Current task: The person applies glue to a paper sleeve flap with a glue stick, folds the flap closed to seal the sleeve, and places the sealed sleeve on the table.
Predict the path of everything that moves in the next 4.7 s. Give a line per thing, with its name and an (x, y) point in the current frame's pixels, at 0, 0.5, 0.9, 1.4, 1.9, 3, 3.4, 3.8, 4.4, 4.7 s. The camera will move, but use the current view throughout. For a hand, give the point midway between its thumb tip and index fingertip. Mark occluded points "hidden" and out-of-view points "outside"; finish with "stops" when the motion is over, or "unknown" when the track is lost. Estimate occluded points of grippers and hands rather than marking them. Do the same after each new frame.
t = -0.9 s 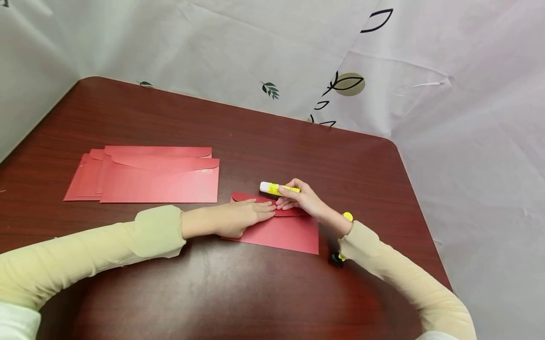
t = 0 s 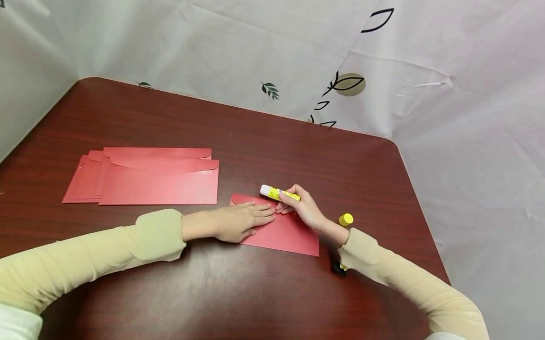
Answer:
red paper envelope: (273, 226) (274, 226) (274, 226) (274, 226) (272, 225) (265, 223) (257, 213) (220, 192) (178, 186) (172, 183)
yellow glue stick: (281, 195) (282, 197) (285, 200) (298, 202) (310, 199) (317, 209) (327, 206) stops
left hand: (262, 228) (261, 227) (257, 225) (246, 220) (242, 219) (234, 210) (222, 196) (183, 171) (138, 164) (134, 162)
right hand: (277, 197) (278, 200) (282, 203) (294, 205) (306, 202) (316, 212) (326, 212) stops

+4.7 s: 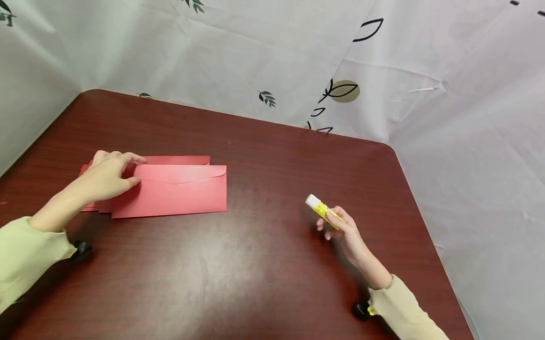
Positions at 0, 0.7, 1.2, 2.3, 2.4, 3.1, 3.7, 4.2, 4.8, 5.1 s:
yellow glue stick: (325, 212) (312, 206) (294, 195) (278, 188) (279, 187) (280, 189) (280, 191) (267, 189) (263, 194) (264, 201)
yellow glue stick cap: (346, 223) (346, 223) (346, 223) (346, 223) (346, 223) (346, 223) (346, 223) (335, 215) (322, 206) (301, 202)
left hand: (134, 169) (211, 173) (272, 197) (271, 185) (272, 184) (273, 187) (275, 189) (270, 188) (269, 199) (269, 204)
right hand: (325, 216) (311, 211) (296, 201) (286, 201) (287, 200) (291, 202) (290, 206) (315, 203) (316, 208) (298, 205)

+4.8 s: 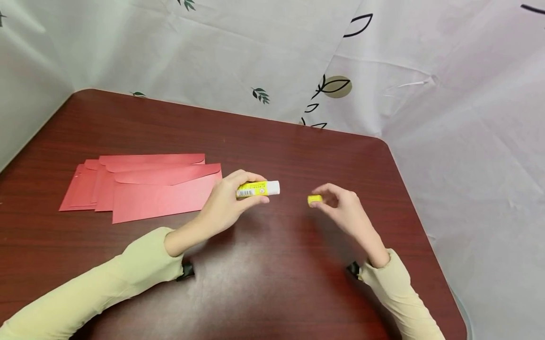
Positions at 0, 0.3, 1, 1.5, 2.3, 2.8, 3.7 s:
yellow glue stick: (257, 189) (258, 196) (261, 199) (263, 200) (268, 201) (279, 196) hidden
yellow glue stick cap: (315, 200) (293, 196) (287, 197) (288, 200) (288, 202) (304, 188) hidden
left hand: (263, 194) (263, 199) (267, 203) (269, 204) (271, 207) (272, 198) unknown
right hand: (310, 203) (292, 200) (287, 200) (287, 203) (285, 206) (300, 190) unknown

